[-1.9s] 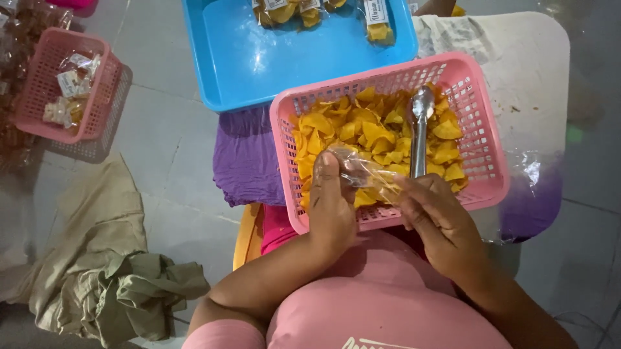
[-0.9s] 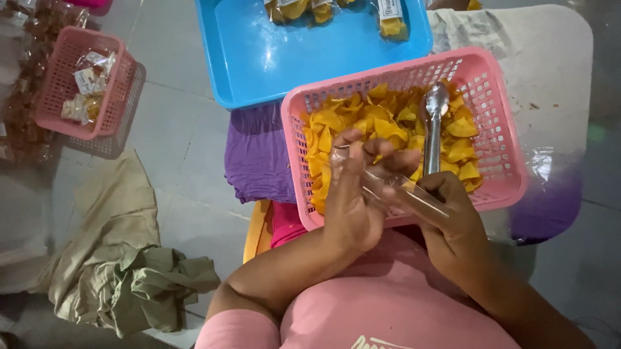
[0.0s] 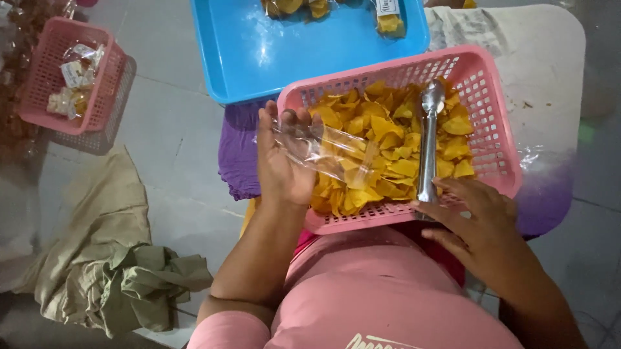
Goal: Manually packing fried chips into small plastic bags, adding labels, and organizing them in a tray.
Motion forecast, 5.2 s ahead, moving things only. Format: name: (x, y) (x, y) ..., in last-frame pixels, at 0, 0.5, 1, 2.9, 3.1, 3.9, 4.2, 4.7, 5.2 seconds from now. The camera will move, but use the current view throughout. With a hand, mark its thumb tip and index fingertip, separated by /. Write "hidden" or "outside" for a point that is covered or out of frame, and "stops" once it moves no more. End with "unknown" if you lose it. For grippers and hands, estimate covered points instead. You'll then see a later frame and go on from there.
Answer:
small clear plastic bag: (322, 151) (316, 143) (316, 143) (319, 139) (323, 136) (325, 135) (320, 126) (331, 125) (331, 122)
metal tongs: (428, 150) (494, 172) (496, 222) (531, 173) (523, 169) (501, 156) (473, 162) (453, 160) (445, 154)
large round yellow chip: hidden hidden hidden (406, 154) (398, 150) (374, 137) (342, 131) (335, 125) (330, 121)
left hand: (262, 112)/(272, 109) (255, 111)/(265, 107) (255, 112)/(266, 105) (260, 112)/(271, 105) (261, 111)/(273, 97) (282, 106)/(291, 85) (298, 108)/(302, 84) (326, 116)/(325, 82) (319, 110)/(322, 80)
right hand: (431, 235)/(418, 207) (577, 200)/(582, 176) (541, 252)/(552, 238) (579, 174)/(584, 177) unknown

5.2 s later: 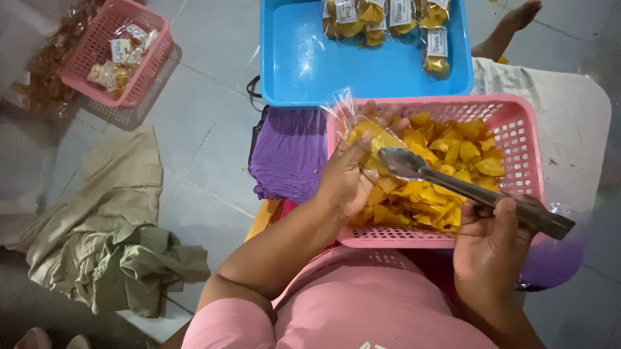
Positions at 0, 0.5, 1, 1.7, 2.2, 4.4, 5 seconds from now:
small clear plastic bag: (376, 142) (366, 145) (375, 152) (392, 164) (360, 132) (373, 126) (370, 128)
metal tongs: (475, 193) (471, 188) (487, 192) (518, 216) (503, 243) (532, 199) (507, 175)
large round yellow chip: (371, 142) (359, 144) (375, 154) (376, 155) (334, 127) (345, 123) (345, 123)
left hand: (369, 130)/(376, 103) (386, 142)/(401, 114) (355, 135)/(378, 118) (376, 146)/(401, 133) (335, 125)/(340, 102) (340, 121)/(354, 99) (341, 124)/(357, 110)
right hand: (507, 203)/(521, 201) (500, 200)/(512, 198) (521, 199)/(533, 198) (582, 244)/(581, 235) (530, 273)/(567, 264) (600, 234)/(576, 227) (521, 173)/(550, 162)

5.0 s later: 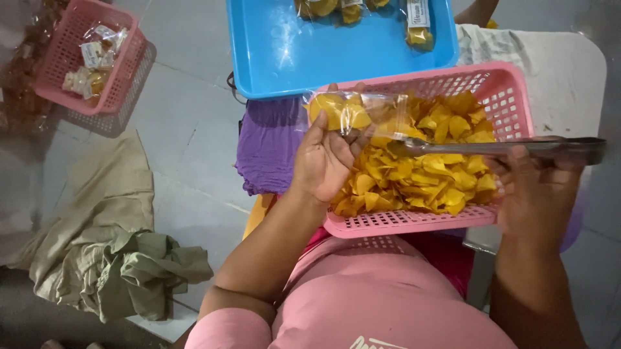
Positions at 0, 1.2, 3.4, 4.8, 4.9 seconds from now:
small clear plastic bag: (354, 113) (361, 120) (346, 113) (465, 126) (463, 124)
metal tongs: (500, 149) (516, 94) (506, 169) (445, 189) (445, 189)
large round yellow chip: (327, 111) (336, 112) (312, 114) (430, 125) (429, 124)
left hand: (323, 112)/(339, 95) (335, 115)/(360, 106) (329, 120)/(352, 133) (431, 138)/(438, 151) (417, 133)/(418, 143)
right hand: (514, 147)/(544, 131) (567, 70)/(576, 70) (545, 210)/(554, 210) (538, 122)/(525, 107) (550, 120)/(542, 101)

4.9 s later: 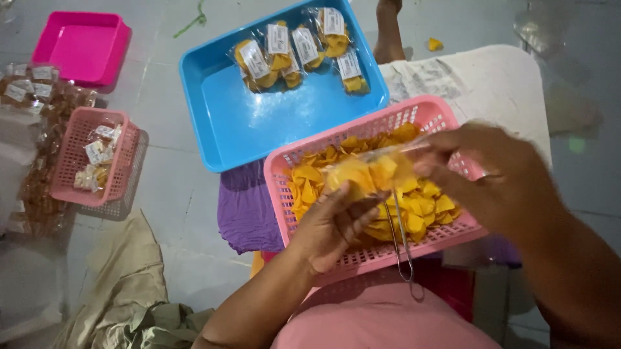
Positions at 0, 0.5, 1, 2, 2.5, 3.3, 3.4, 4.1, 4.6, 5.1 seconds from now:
small clear plastic bag: (375, 174) (328, 167) (320, 173) (316, 188) (322, 196) (302, 205) (300, 204) (317, 195) (354, 191) (384, 211)
white printed paper label: hidden hidden hidden (483, 132) (455, 175) (353, 207) (346, 207) (340, 192) (389, 187) (421, 210)
large round yellow chip: (346, 179) (308, 173) (301, 176) (288, 195) (288, 205) (266, 210) (266, 209) (283, 201) (319, 201) (346, 215)
left hand: (347, 183)/(352, 191) (304, 182)/(311, 188) (298, 186)/(309, 186) (289, 203)/(291, 220) (288, 210)/(301, 209) (259, 212)/(282, 207) (260, 212)/(282, 208) (271, 205)/(291, 194) (317, 208)/(331, 193) (347, 225)/(365, 213)
right hand: (431, 165)/(421, 149) (485, 161)/(480, 153) (469, 166)/(469, 164) (492, 147)/(497, 148) (459, 183)/(457, 180) (353, 205)/(360, 203) (346, 206)/(355, 201) (359, 200)/(357, 185) (384, 200)/(374, 187) (422, 213)/(406, 204)

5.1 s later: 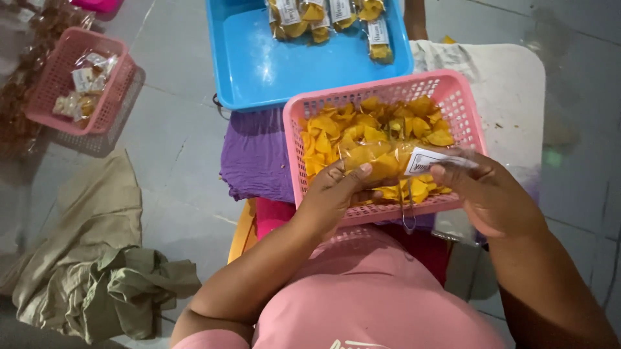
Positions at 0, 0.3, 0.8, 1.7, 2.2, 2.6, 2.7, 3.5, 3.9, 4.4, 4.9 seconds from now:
small clear plastic bag: (403, 161) (403, 167) (381, 172) (379, 167) (377, 168) (374, 169) (376, 169) (377, 175) (373, 166) (361, 143) (346, 139)
white printed paper label: (439, 163) (440, 171) (410, 174) (395, 168) (382, 169) (368, 177) (366, 177) (376, 190) (362, 188) (355, 163) (344, 158)
large round yellow chip: (364, 162) (364, 166) (344, 173) (341, 168) (339, 171) (334, 175) (334, 175) hidden hidden hidden hidden
left hand: (369, 165)/(384, 161) (369, 171)/(381, 163) (356, 174)/(366, 156) (351, 171)/(362, 160) (334, 158)/(358, 151) (355, 176)/(366, 156) (357, 179)/(364, 164) (352, 175)/(356, 136) (359, 157)/(363, 152) (349, 134)/(352, 134) (327, 129)/(332, 128)
right hand: (437, 169)/(422, 161) (439, 178)/(427, 159) (415, 179)/(401, 166) (411, 169)/(410, 162) (398, 175)/(408, 166) (397, 174)/(400, 169) (399, 172)/(399, 163) (419, 171)/(408, 158) (396, 176)/(394, 159) (385, 138)/(386, 127) (368, 128)/(387, 98)

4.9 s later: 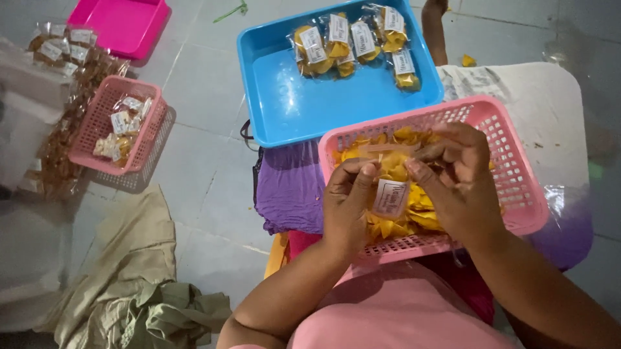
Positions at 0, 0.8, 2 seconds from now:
small clear plastic bag: (391, 179) (385, 142) (345, 36)
white printed paper label: (390, 198) (385, 156) hidden
left hand: (369, 169)/(373, 168) (369, 147)/(369, 129) (348, 1)/(350, 5)
right hand: (413, 168)/(433, 139) (401, 144)/(397, 130) (566, 177)/(568, 167)

